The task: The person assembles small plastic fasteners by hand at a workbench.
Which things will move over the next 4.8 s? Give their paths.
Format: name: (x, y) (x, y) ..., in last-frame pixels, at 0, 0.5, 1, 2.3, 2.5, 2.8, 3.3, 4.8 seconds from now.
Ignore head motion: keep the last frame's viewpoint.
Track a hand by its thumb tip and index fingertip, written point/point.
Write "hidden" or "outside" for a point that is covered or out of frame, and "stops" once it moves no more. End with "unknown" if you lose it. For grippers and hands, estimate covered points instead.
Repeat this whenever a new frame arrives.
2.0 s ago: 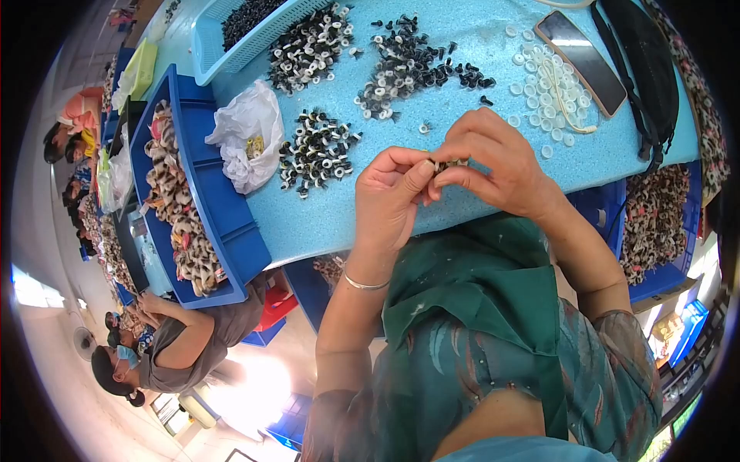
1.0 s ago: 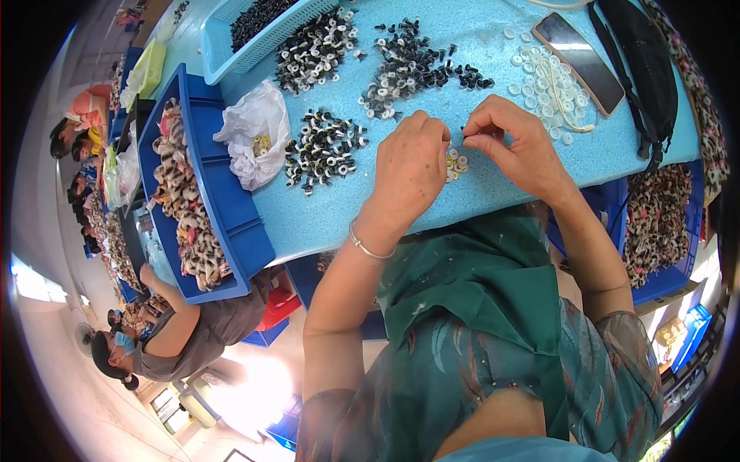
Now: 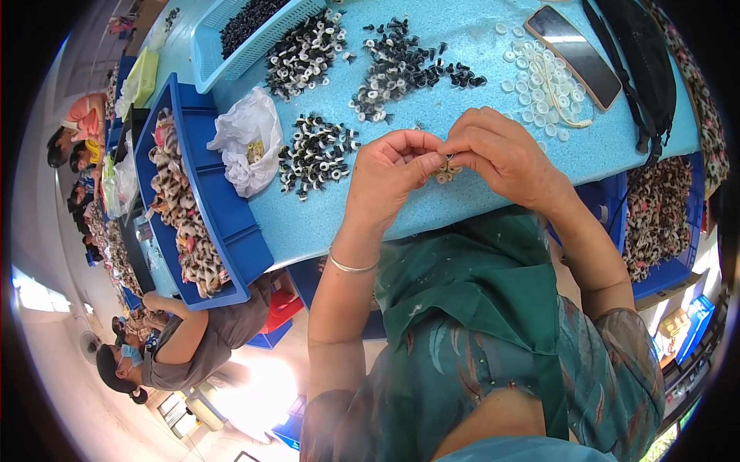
black plastic stud: (449, 156) (444, 140) (434, 154) hidden hidden hidden hidden hidden
black plastic stud: hidden hidden hidden hidden (470, 102) (450, 142) (433, 168) (431, 163)
white plastic washer: (419, 126) (425, 139) (431, 154) hidden hidden hidden hidden hidden
left hand: (440, 155)/(440, 146) (418, 130)/(420, 122) (424, 141)/(424, 137) (415, 168)/(414, 154) (404, 162)/(405, 150) (406, 151)/(406, 144) (413, 155)/(413, 152) (382, 126)/(378, 125)
right hand: (458, 159)/(449, 147) (456, 148)/(454, 140) (445, 153)/(444, 145) (489, 88)/(480, 78) (482, 104)/(477, 96) (458, 141)/(455, 134) (441, 173)/(442, 163) (436, 167)/(447, 156)

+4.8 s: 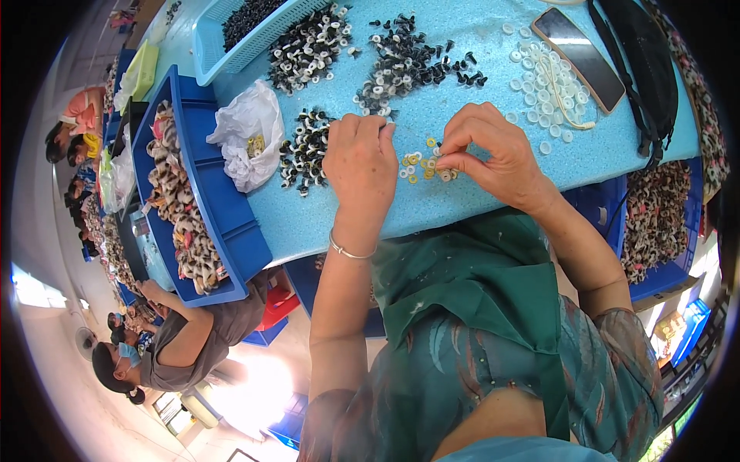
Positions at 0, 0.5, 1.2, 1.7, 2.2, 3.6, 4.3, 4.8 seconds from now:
black plastic stud: (436, 161) (430, 159) (358, 138) hidden hidden hidden hidden hidden
black plastic stud: hidden (480, 82) (479, 82) (466, 116) (441, 151) (439, 132) (440, 161) (366, 134)
left hand: (386, 123)/(382, 122) (425, 158)/(420, 155) (355, 147)/(359, 138) (430, 143)/(428, 136) (429, 146)/(428, 129) (393, 119)/(392, 111) (424, 159)/(421, 153) (368, 148)/(365, 142)
right hand: (440, 165)/(452, 154) (434, 174)/(447, 160) (477, 88)/(483, 76) (474, 113)/(476, 104) (452, 157)/(450, 149) (447, 142)/(449, 133) (447, 165)/(444, 151) (477, 75)/(483, 63)

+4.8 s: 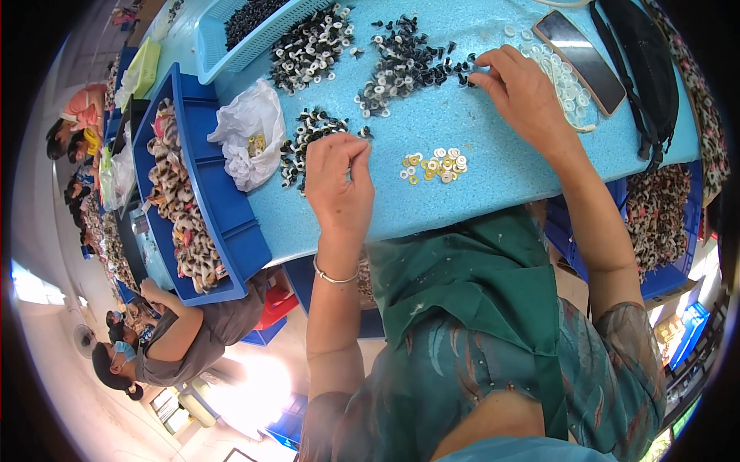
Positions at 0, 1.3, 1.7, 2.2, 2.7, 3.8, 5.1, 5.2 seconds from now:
black plastic stud: (471, 82) (441, 152) (430, 164) (432, 160) (435, 161) (438, 156) (445, 147) (445, 145)
left hand: (367, 148)/(364, 142) (408, 162)/(410, 155) (418, 161)/(415, 152) (418, 162)/(415, 150) (414, 160)/(416, 152) (420, 158)/(418, 150) (399, 145)/(400, 138) (391, 144)/(393, 136)
right hand: (476, 76)/(483, 64) (449, 155)/(444, 145) (444, 169)/(438, 162) (444, 164)/(433, 154) (447, 165)/(436, 157) (447, 161)/(436, 151) (453, 150)/(444, 138) (455, 148)/(445, 137)

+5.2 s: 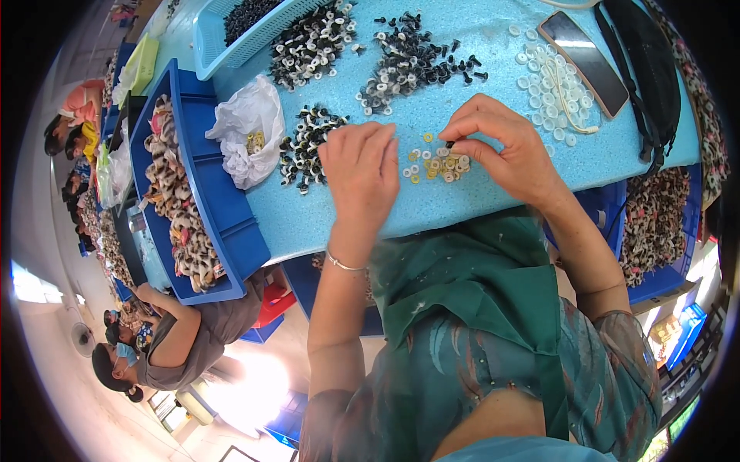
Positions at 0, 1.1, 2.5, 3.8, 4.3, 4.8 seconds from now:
black plastic stud: (449, 144) (446, 142) (434, 119) hidden hidden hidden
black plastic stud: hidden hidden hidden (446, 148) (445, 149) (463, 136)
left hand: (393, 143)/(395, 134) (392, 106)/(390, 100) (429, 131)/(423, 126) (429, 141)/(425, 135) (436, 148)/(433, 135) (456, 139)/(454, 130)
right hand: (458, 147)/(449, 136) (455, 145)/(448, 137) (440, 127)/(439, 117) (453, 150)/(452, 141) (454, 153)/(450, 142) (469, 139)/(468, 129)

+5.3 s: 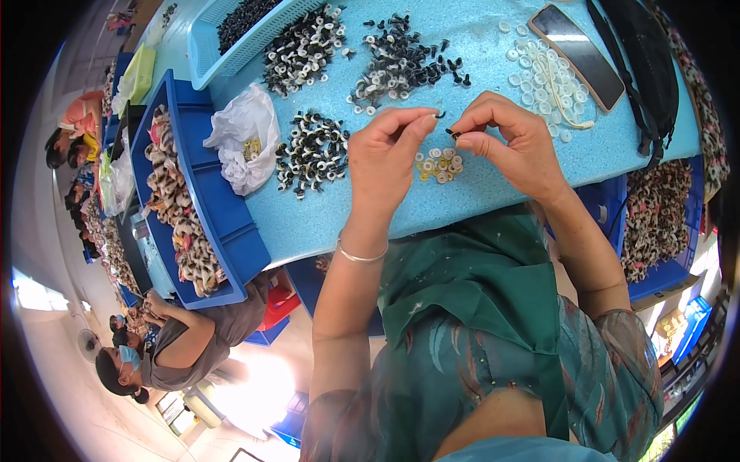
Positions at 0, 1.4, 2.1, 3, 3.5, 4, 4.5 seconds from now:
black plastic stud: hidden (450, 122) (425, 163) (425, 147) (425, 153) (426, 156) (427, 147)
left hand: (433, 124)/(429, 111) (402, 161)/(402, 154) (416, 162)/(413, 155) (386, 129)/(381, 119) (414, 152)/(413, 137) (406, 151)/(412, 147) (411, 146)/(417, 139)
right hand: (461, 141)/(459, 131) (461, 122)/(459, 115) (436, 167)/(427, 156) (436, 153)/(433, 145) (436, 160)/(434, 147) (434, 159)/(430, 147) (435, 152)/(426, 140)

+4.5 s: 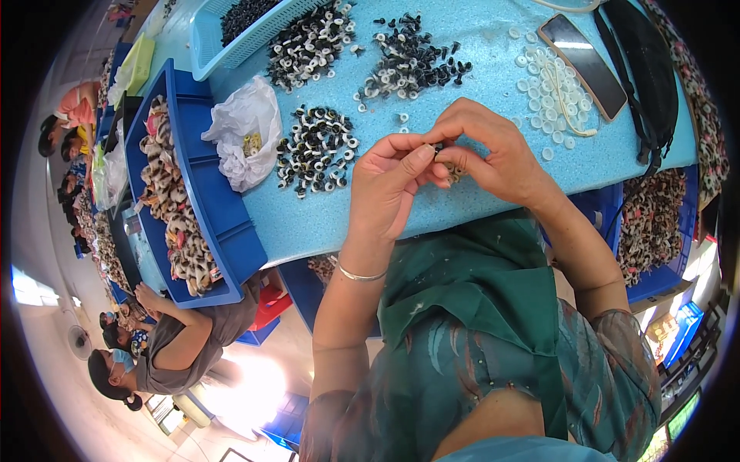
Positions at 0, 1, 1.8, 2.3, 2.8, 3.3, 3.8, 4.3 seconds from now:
black plastic stud: hidden (455, 142) (436, 176) (439, 150) (430, 166) (423, 170) hidden hidden
black plastic stud: hidden hidden hidden hidden hidden hidden (449, 91) (444, 166)
white plastic washer: (404, 131) (404, 131) (404, 131) (406, 132) (429, 159) (422, 170) hidden hidden
left hand: (421, 146)/(426, 140) (411, 156)/(412, 150) (424, 172)/(429, 164) (402, 135)/(395, 132) (421, 166)/(417, 166) (413, 176)/(413, 178) (413, 164)/(421, 154) (425, 159)/(426, 155)
right hand: (444, 153)/(437, 141) (459, 146)/(455, 135) (439, 185)/(436, 168) (445, 162)/(452, 153) (437, 174)/(444, 162) (437, 164)/(440, 151) (455, 96)/(454, 87) (455, 167)/(454, 160)

